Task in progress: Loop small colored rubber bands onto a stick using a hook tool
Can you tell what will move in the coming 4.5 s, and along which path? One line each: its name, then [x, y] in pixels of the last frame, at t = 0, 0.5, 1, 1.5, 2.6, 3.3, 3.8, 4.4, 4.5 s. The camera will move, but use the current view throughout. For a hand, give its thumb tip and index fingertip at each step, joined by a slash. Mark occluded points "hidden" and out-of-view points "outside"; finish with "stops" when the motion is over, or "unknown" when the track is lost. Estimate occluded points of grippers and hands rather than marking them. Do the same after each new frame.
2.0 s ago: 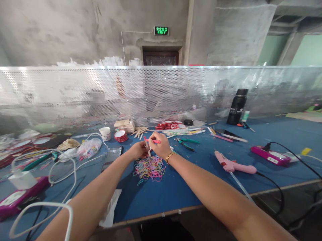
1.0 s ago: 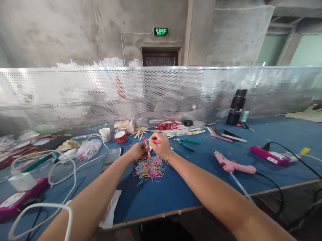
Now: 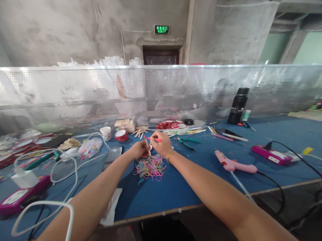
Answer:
right hand: [152, 137]/[153, 141] [152, 137]/[153, 140] [151, 138]/[153, 141] [151, 137]/[149, 135] [153, 138]/[153, 141] stops

